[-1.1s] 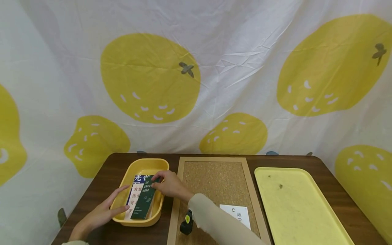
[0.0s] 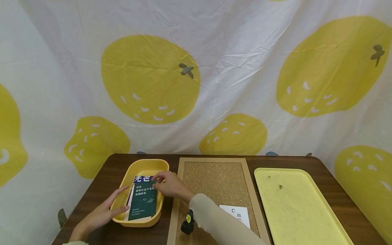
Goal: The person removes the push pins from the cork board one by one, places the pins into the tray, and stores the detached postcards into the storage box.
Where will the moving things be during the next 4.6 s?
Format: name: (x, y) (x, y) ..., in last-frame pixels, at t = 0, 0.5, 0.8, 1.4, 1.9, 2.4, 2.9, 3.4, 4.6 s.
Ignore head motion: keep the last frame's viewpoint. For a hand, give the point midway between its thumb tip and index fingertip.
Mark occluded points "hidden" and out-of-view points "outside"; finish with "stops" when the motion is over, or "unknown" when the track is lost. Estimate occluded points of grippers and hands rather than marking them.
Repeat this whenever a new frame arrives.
right hand: (158, 181) (158, 181) (159, 179) (171, 176) (184, 178) (194, 182) (209, 186) (223, 190) (232, 205)

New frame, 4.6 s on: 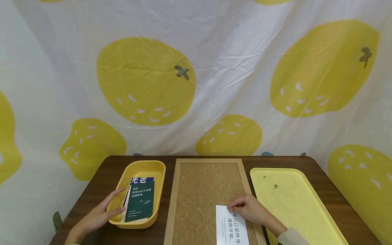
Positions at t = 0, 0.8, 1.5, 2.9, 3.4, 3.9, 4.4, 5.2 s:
left hand: (132, 193) (130, 189) (138, 185) (187, 207) (200, 221) (213, 231) (221, 239) (228, 243)

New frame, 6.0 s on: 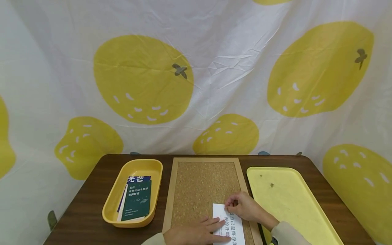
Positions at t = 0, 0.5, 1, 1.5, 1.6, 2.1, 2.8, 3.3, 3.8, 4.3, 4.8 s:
small metal push pin: (226, 208) (226, 208) (227, 206) (227, 205) (227, 205) (228, 203) (233, 198) (245, 195) (256, 195) (264, 195) (265, 196)
right hand: (226, 204) (226, 204) (227, 202) (227, 202) (227, 202) (228, 200) (234, 194) (245, 191) (255, 190) (261, 190) (264, 190)

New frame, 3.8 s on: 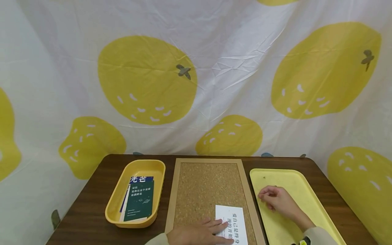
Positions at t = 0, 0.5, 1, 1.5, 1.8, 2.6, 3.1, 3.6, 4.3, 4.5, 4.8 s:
small metal push pin: (259, 197) (267, 197) (268, 198) (268, 198) (268, 198) hidden hidden hidden (269, 199) stops
right hand: (258, 192) (264, 192) (267, 192) (267, 192) (267, 192) (264, 190) (256, 194) (245, 201) (237, 203) stops

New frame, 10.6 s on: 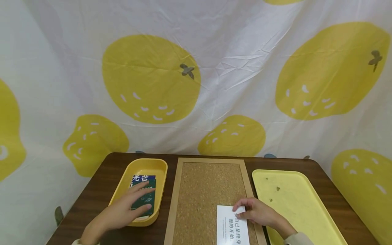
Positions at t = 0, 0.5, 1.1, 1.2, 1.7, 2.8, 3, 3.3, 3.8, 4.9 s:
left hand: (159, 193) (145, 188) (135, 187) (133, 187) (131, 188) (132, 192) stops

